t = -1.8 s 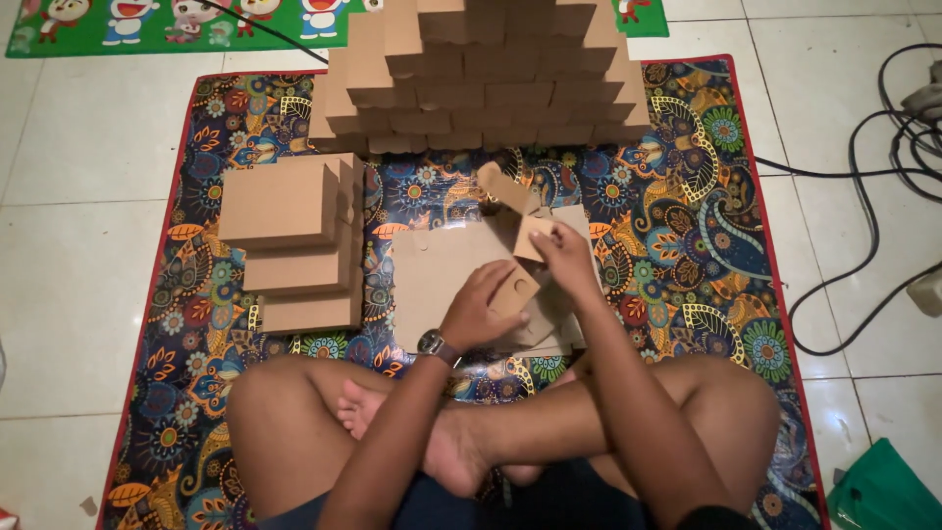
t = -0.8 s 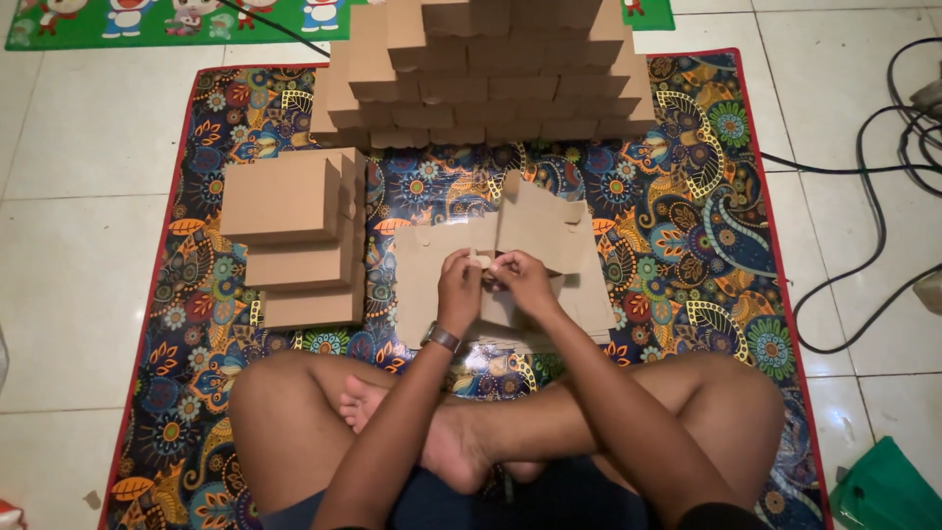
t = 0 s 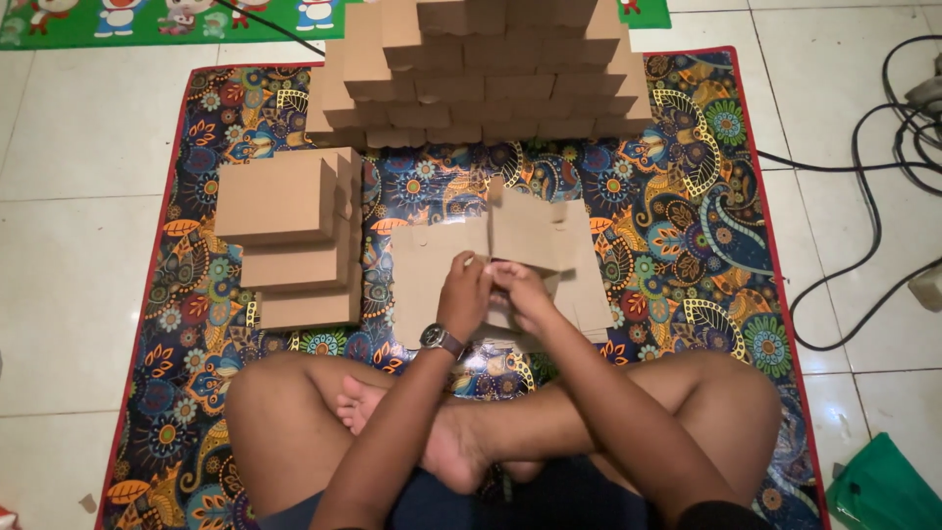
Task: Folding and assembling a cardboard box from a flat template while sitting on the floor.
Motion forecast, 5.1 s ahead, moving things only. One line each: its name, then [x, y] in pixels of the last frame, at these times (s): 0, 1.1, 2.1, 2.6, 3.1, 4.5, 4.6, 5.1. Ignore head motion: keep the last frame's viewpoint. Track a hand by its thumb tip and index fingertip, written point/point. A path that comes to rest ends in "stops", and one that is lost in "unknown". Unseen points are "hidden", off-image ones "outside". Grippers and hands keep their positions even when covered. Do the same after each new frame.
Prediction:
brown cardboard box with scalloped lid: [524, 253] [477, 240] [455, 259] [454, 259] [455, 257] [493, 268] [491, 278] [544, 265]
left hand: [490, 271]/[485, 269] [457, 250]/[433, 239] [483, 273]/[485, 257] [486, 274]/[486, 260] [487, 273]/[491, 265] [440, 244]/[403, 232] [439, 241]/[417, 234] [496, 264]/[492, 246]
right hand: [495, 270]/[495, 266] [501, 266]/[518, 233] [502, 261]/[502, 263] [509, 262]/[506, 263] [505, 266]/[505, 268] [531, 276]/[537, 254] [530, 280]/[535, 254] [485, 259]/[501, 251]

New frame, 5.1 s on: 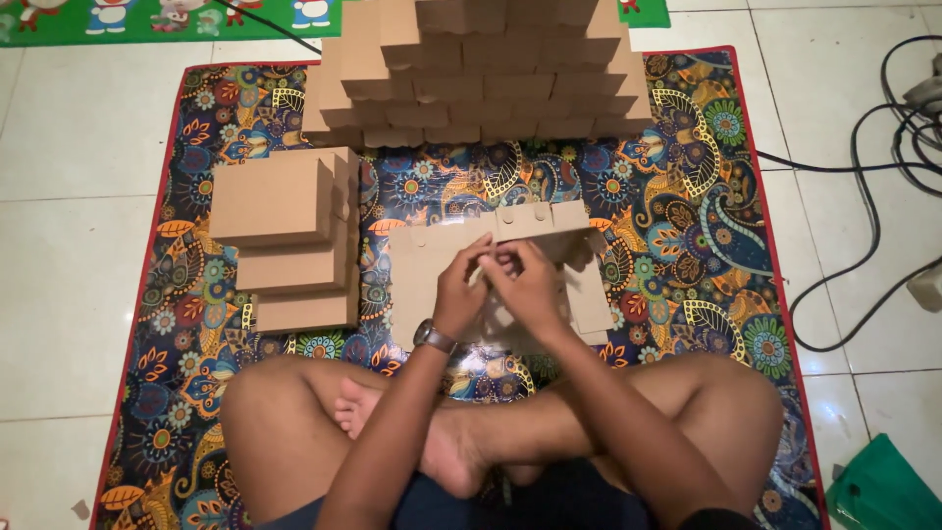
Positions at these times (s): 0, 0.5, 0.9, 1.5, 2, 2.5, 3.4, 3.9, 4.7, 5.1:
brown cardboard box with scalloped lid: [542, 268] [533, 260] [534, 261] [533, 262] [533, 261] [488, 269] [461, 270] [437, 271] [443, 268] [447, 265]
left hand: [493, 267]/[489, 250] [480, 254]/[480, 250] [474, 252]/[475, 253] [483, 256]/[484, 254] [493, 263]/[474, 252] [441, 238]/[439, 232] [473, 250]/[433, 236] [489, 262]/[485, 255] [491, 265]/[485, 255] [493, 267]/[490, 247]
right hand: [483, 263]/[499, 254] [494, 260]/[495, 258] [488, 264]/[492, 262] [492, 263]/[492, 261] [499, 268]/[501, 258] [517, 248]/[533, 244] [496, 257]/[509, 232] [492, 268]/[493, 246] [500, 259]/[501, 252] [500, 255]/[500, 248]

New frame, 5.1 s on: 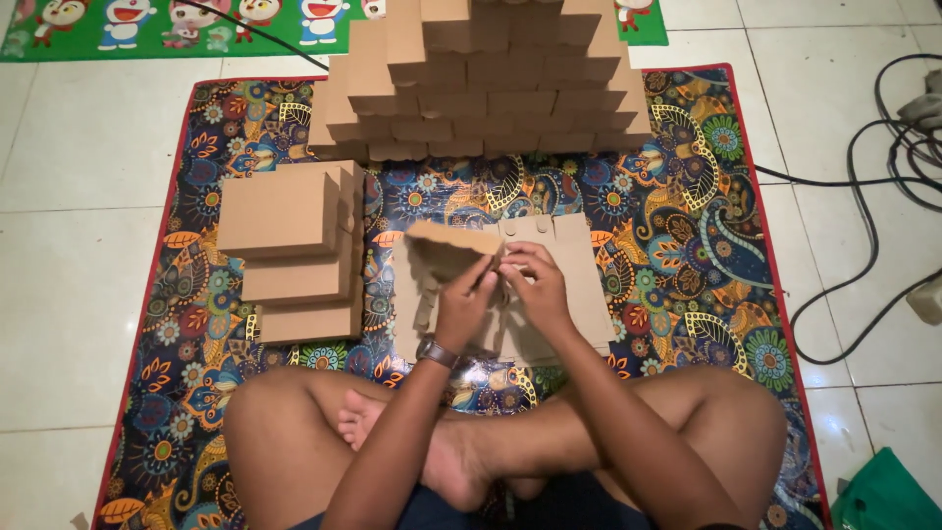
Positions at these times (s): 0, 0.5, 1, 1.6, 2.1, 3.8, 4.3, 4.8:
brown cardboard box with scalloped lid: [449, 275] [452, 274] [452, 275] [494, 280] [496, 291] [542, 171] hidden hidden
left hand: [495, 277]/[491, 257] [514, 293]/[505, 259] [513, 292]/[502, 262] [449, 265]/[435, 233] [445, 296]/[455, 259] [433, 272]/[429, 247] [459, 285]/[456, 272] [461, 286]/[457, 277]
right hand: [502, 265]/[502, 258] [498, 270]/[508, 262] [496, 282]/[512, 263] [536, 266]/[540, 227] [549, 281]/[531, 252] [549, 234]/[556, 200] unknown

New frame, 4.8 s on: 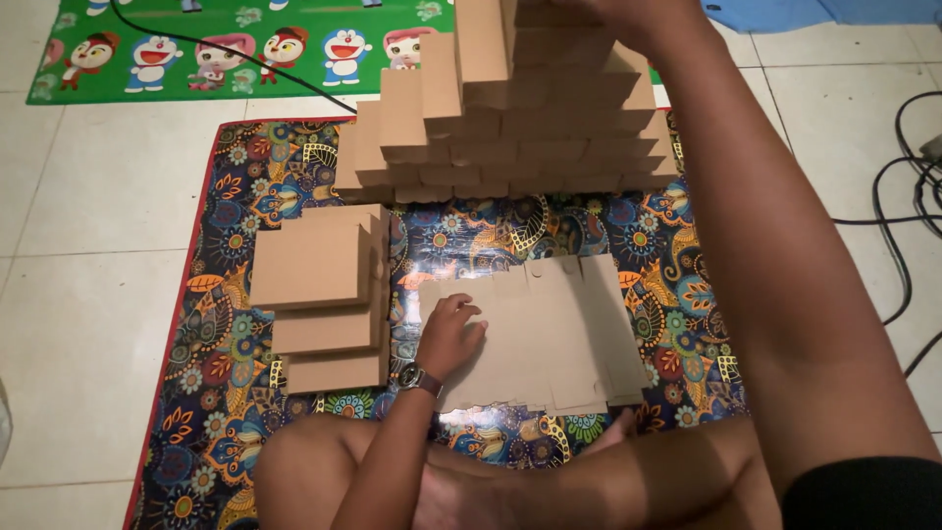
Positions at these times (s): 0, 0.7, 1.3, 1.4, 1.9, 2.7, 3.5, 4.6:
flat cardboard box template: [530, 336] [530, 336] [530, 336] [530, 336] [522, 353] [525, 322] [507, 312] [511, 308]
left hand: [483, 325]/[479, 316] [477, 332]/[474, 317] [548, 331]/[541, 334] [550, 343]/[543, 347] [546, 377]/[545, 373] [509, 333]/[501, 328] [483, 336]/[479, 336] [517, 360]/[509, 332]

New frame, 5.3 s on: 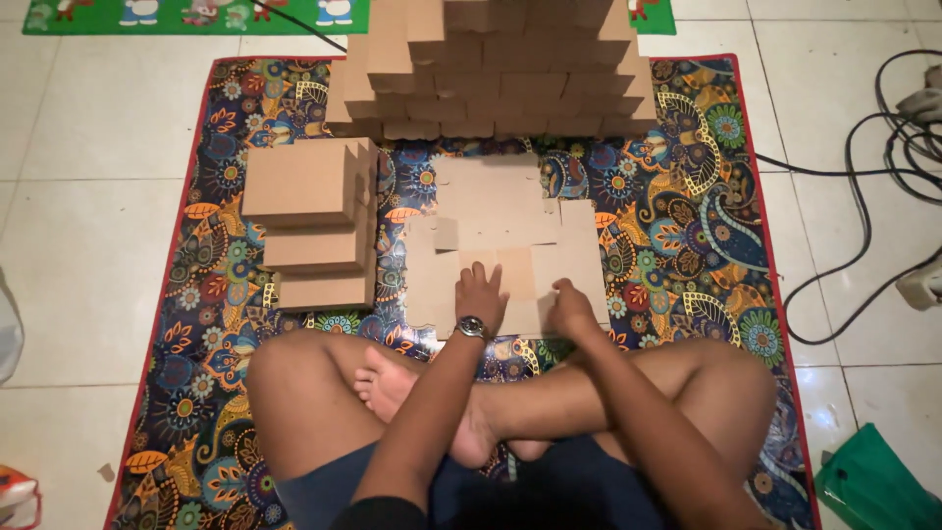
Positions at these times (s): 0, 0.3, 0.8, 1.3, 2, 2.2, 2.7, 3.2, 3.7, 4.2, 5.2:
left hand: [507, 293]/[497, 269] [517, 305]/[498, 271] [516, 307]/[496, 268] [515, 308]/[497, 270] [454, 294]/[448, 297] [458, 291]/[448, 296] [466, 301]/[473, 296] [456, 268]/[460, 258] [467, 314]/[459, 317] [476, 348]/[465, 349] [454, 263]/[426, 253]
right hand: [550, 314]/[554, 290] [523, 338]/[522, 332] [537, 332]/[538, 317] [535, 334]/[535, 334] [511, 312]/[496, 299] [512, 312]/[496, 301] [498, 317]/[496, 302] [497, 318]/[492, 297] [498, 317]/[494, 297] [499, 318]/[496, 301] [543, 266]/[563, 240]

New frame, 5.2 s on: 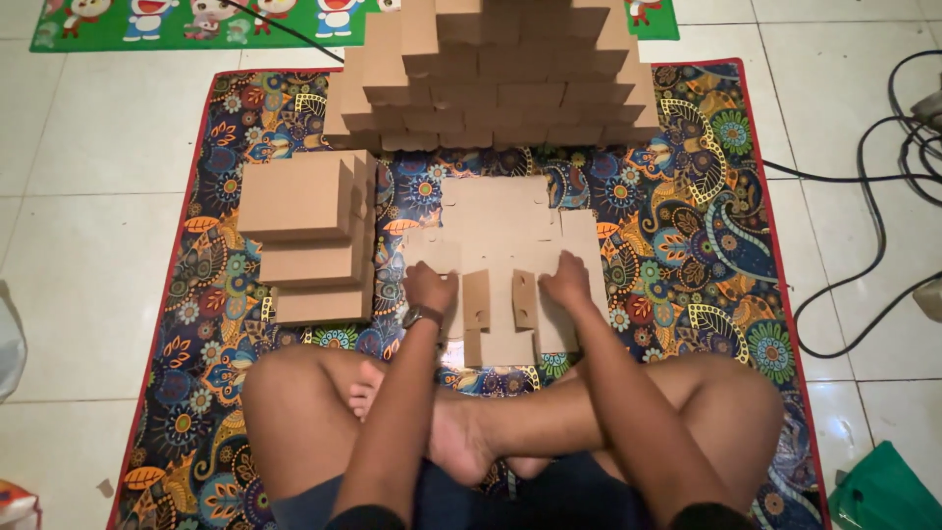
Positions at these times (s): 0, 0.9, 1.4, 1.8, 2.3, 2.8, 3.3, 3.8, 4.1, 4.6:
flat cardboard box template: [497, 269] [484, 271] [484, 279] [490, 299] [494, 298] [500, 307] [498, 300] [502, 304] [504, 299] [500, 251]
left hand: [452, 277]/[425, 268] [481, 307]/[466, 275] [462, 285]/[469, 272] [449, 274]/[424, 265] [469, 261]/[466, 252] [474, 254]/[470, 258] [465, 250]/[444, 219] [486, 247]/[470, 226] [486, 243]/[470, 221] [453, 214]/[440, 181]
right hand: [542, 278]/[562, 252] [488, 291]/[511, 278] [501, 280]/[509, 278] [541, 277]/[549, 264] [516, 260]/[515, 252] [523, 261]/[522, 259] [514, 249]/[536, 212] [507, 248]/[519, 224] [509, 253]/[521, 218] [545, 216]/[566, 176]

